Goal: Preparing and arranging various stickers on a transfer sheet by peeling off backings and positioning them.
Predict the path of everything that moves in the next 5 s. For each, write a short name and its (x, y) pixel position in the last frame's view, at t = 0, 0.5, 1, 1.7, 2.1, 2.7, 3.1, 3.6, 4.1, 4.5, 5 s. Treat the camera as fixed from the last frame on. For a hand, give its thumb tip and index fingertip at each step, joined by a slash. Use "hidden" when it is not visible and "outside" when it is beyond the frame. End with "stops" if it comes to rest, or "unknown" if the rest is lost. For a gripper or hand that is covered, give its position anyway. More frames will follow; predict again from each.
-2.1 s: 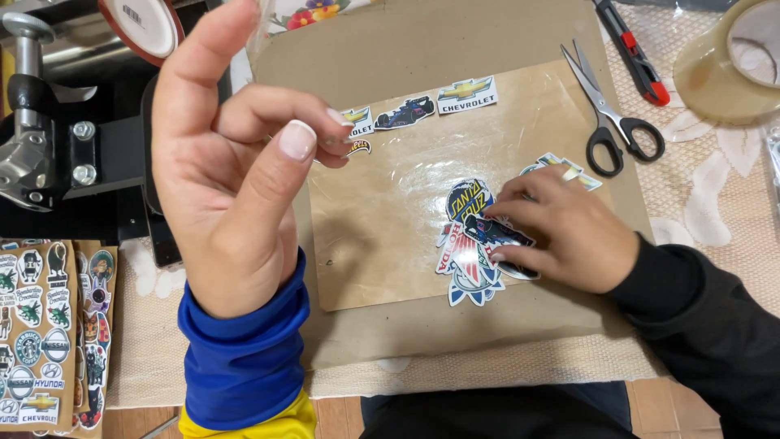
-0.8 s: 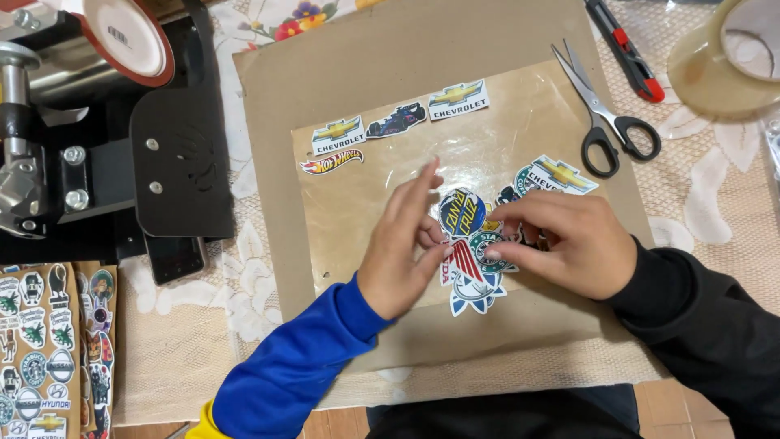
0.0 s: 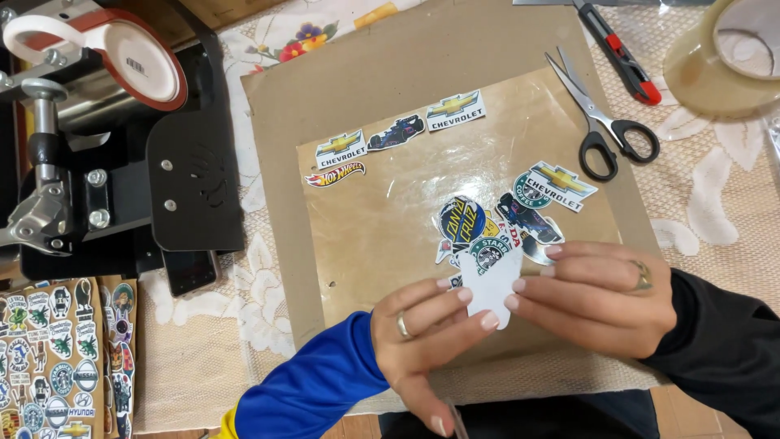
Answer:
black-handled scissors: (592, 116) (592, 116) (592, 116) (592, 116) (592, 116) (592, 116) (592, 116) (592, 110) (634, 88) (703, 122) (669, 168)
red Honda wing sticker: (490, 287) (487, 295) (521, 242) (515, 100) (512, 92) (513, 94) (511, 95) (516, 90) stops
left hand: (446, 437)/(469, 380) (453, 357)/(441, 358) (470, 283)/(376, 250) (500, 164)/(473, 79) (503, 168)/(477, 82) (502, 170)/(484, 89) (503, 170)/(485, 87) (441, 106)/(443, 84) (451, 113)/(460, 98) (497, 152)/(508, 135) (537, 189)/(547, 173)
right hand: (539, 302)/(512, 299) (539, 299)/(505, 293) (547, 222)/(534, 223) (515, 82)/(510, 49) (510, 85)/(503, 47) (506, 93)/(504, 45) (520, 87)/(529, 33) (603, 126)/(592, 105) (627, 127)/(638, 95) (581, 161)/(616, 136) (560, 188)/(601, 180)

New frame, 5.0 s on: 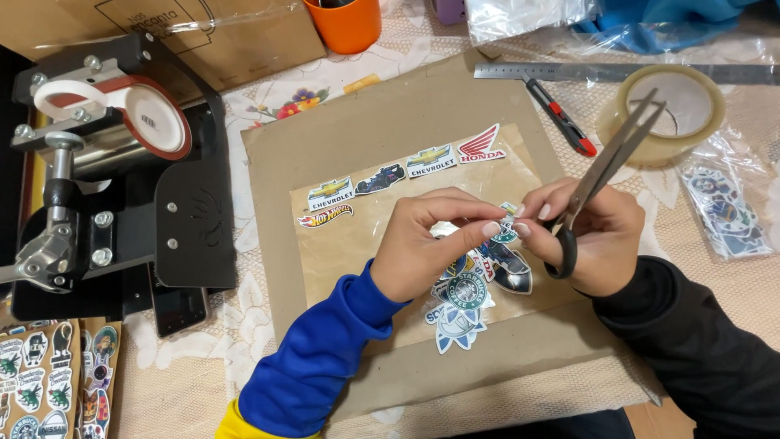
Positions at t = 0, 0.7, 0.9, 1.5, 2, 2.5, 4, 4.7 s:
black-handled scissors: (575, 205) (582, 227) (553, 207) (504, 236) (512, 249) (510, 248) (563, 145) (563, 145)
round green Starbucks sticker: (466, 289) (466, 289) (466, 289) (466, 289) (466, 289) (466, 289) (502, 305) (512, 304)
blue oval Ford sticker: hidden hidden hidden hidden hidden hidden (463, 304) (470, 287)
left hand: (496, 226)/(503, 213) (504, 234)/(500, 227) (487, 220)/(485, 209) (479, 215)/(479, 199) (435, 178)/(446, 136) (465, 212)/(472, 143) (439, 327)/(412, 225) (436, 326)/(405, 219)
right hand: (517, 226)/(548, 219) (520, 230)/(554, 229) (514, 254)/(531, 215) (476, 283)/(487, 239) (498, 300)/(500, 271) (550, 299)/(512, 293) (508, 301)/(479, 282) (470, 301)/(466, 290)

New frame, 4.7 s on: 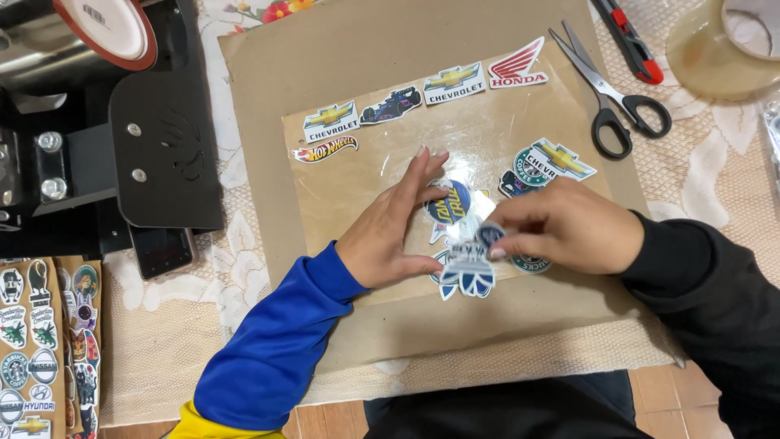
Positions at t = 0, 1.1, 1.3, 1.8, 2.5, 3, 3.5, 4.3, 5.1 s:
red Honda wing sticker: (517, 67) (526, 60) (525, 64) (517, 56) (515, 50) (533, 30) (445, 101) (383, 135) (325, 173)
blue oval Ford sticker: (491, 235) (561, 163) stops
left hand: (451, 277)/(424, 152) (473, 172)/(458, 69) (493, 126)/(482, 29) (494, 139)/(479, 38) (494, 140)/(477, 38) (494, 140)/(476, 41) (322, 77)/outside (365, 174)/(329, 97) (307, 204)/(250, 117)
right hand: (491, 251)/(487, 238) (524, 84)/(537, 26) (514, 104)/(515, 55) (516, 85)/(519, 73) (531, 57)/(531, 53) (544, 42)/(545, 40) (475, 131)/(454, 116) (397, 168)/(392, 157) (334, 201)/(328, 190)

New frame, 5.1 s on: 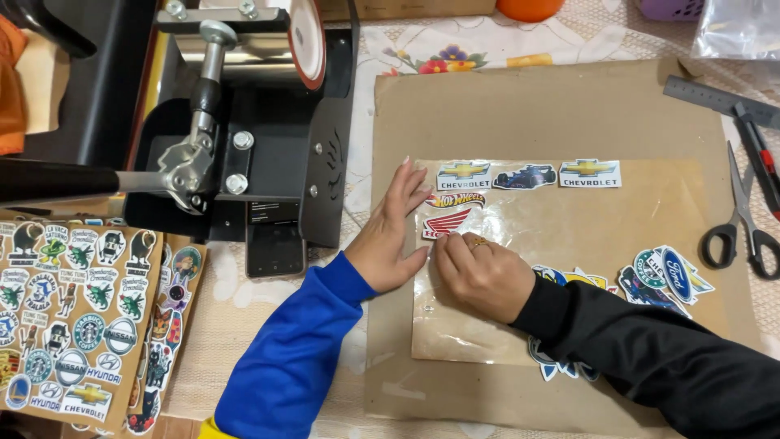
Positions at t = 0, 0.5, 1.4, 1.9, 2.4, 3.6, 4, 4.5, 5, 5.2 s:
round Santa Cruz sticker: (548, 278) (548, 278) (548, 278) (548, 278) (548, 278) (535, 295) (561, 307) (605, 342) (604, 363) (606, 367)
left hand: (426, 250)/(409, 162) (423, 250)/(427, 174) (420, 255)/(434, 185) (520, 333)/(516, 201) (560, 308)/(555, 221) (545, 298)/(501, 204) (538, 302)/(541, 256) (581, 405)/(612, 421) outside outside
right hand: (447, 252)/(443, 240) (444, 252)/(440, 238) (473, 225)/(463, 210) (609, 282)/(600, 279) (677, 295)/(678, 281) (616, 326)/(628, 273) (602, 345)/(618, 293) (615, 413)/(636, 385) (603, 418)/(614, 374) (603, 405)/(617, 374)

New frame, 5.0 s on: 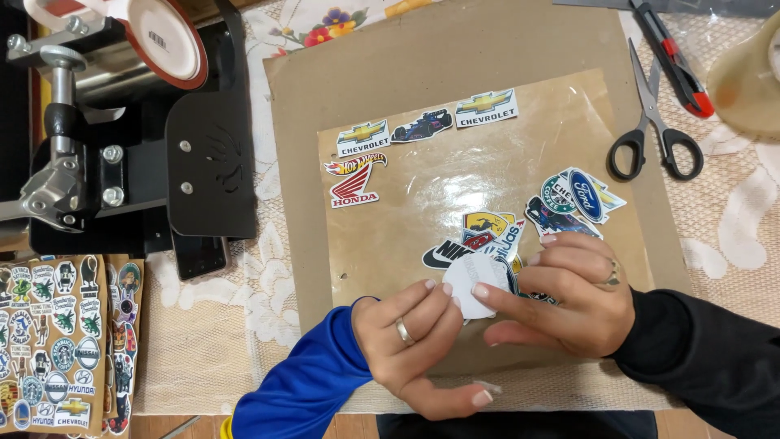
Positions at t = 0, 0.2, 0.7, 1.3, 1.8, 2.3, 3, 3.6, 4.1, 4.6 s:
round Santa Cruz sticker: (475, 285) (473, 289) (467, 283) (477, 261) (547, 78) (543, 95) (541, 99) (548, 96) stops
left hand: (481, 385)/(484, 393) (485, 386)/(485, 399) (470, 296)/(444, 258) (460, 251)/(427, 162) (510, 127)/(508, 49) (512, 151)/(513, 73) (509, 154)/(521, 83) (490, 112)/(515, 74) (514, 140)/(564, 97) (501, 152)/(507, 80)
right hand: (484, 338)/(483, 294) (481, 326)/(481, 294) (519, 279)/(493, 256) (496, 252)/(493, 222) (574, 77)/(574, 44) (568, 87)/(573, 58) (545, 92)/(579, 58) (593, 15)/(624, 11) (605, 83)/(570, 92) (592, 90)/(598, 81)

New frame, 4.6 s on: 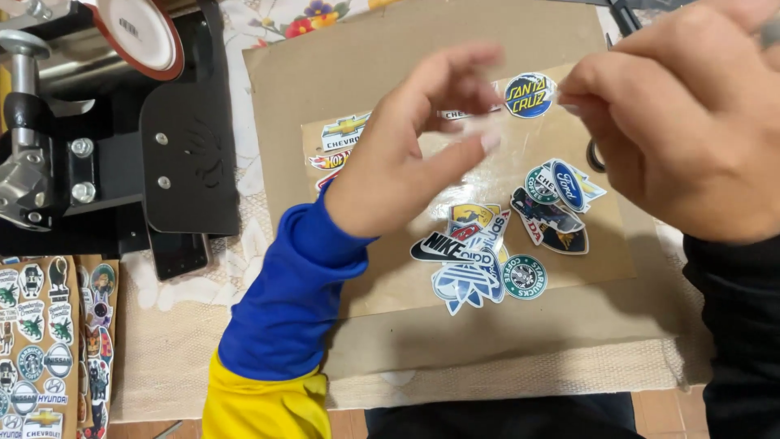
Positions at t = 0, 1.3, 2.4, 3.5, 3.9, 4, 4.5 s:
blue oval Ford sticker: hidden (489, 275) (489, 275) (489, 275) (490, 258) (493, 256) (496, 241)
oval Toyota sticker: hidden (471, 246) (421, 191) (399, 172) stops
blue Adidas trefoil sticker: (468, 279) (501, 234) (522, 191) (505, 192) (530, 182) stops
blue Adidas trefoil sticker: hidden (465, 264) (428, 236) (412, 212) (417, 214) (399, 217) (399, 217)
black Nike sticker: (439, 248) (417, 247) hidden hidden hidden hidden hidden
yellow Ferrari shield sticker: (472, 217) (472, 217) (472, 217) (453, 201) (448, 201) stops
small blue Adidas sticker: hidden hidden hidden (464, 259) (464, 259) (464, 259) (459, 242)
left hand: (483, 149)/(487, 78) (418, 230)/(414, 208) (413, 209)/(414, 223) (459, 304)/(457, 257) (463, 267)/(458, 236) (462, 266)/(466, 241) (439, 252)/(452, 235)
right hand: (568, 88)/(575, 79) (505, 247)/(505, 186) (517, 213)/(551, 147) (505, 240)/(508, 173) (493, 294)/(472, 235) (493, 285)/(477, 225) (500, 256)/(492, 196)

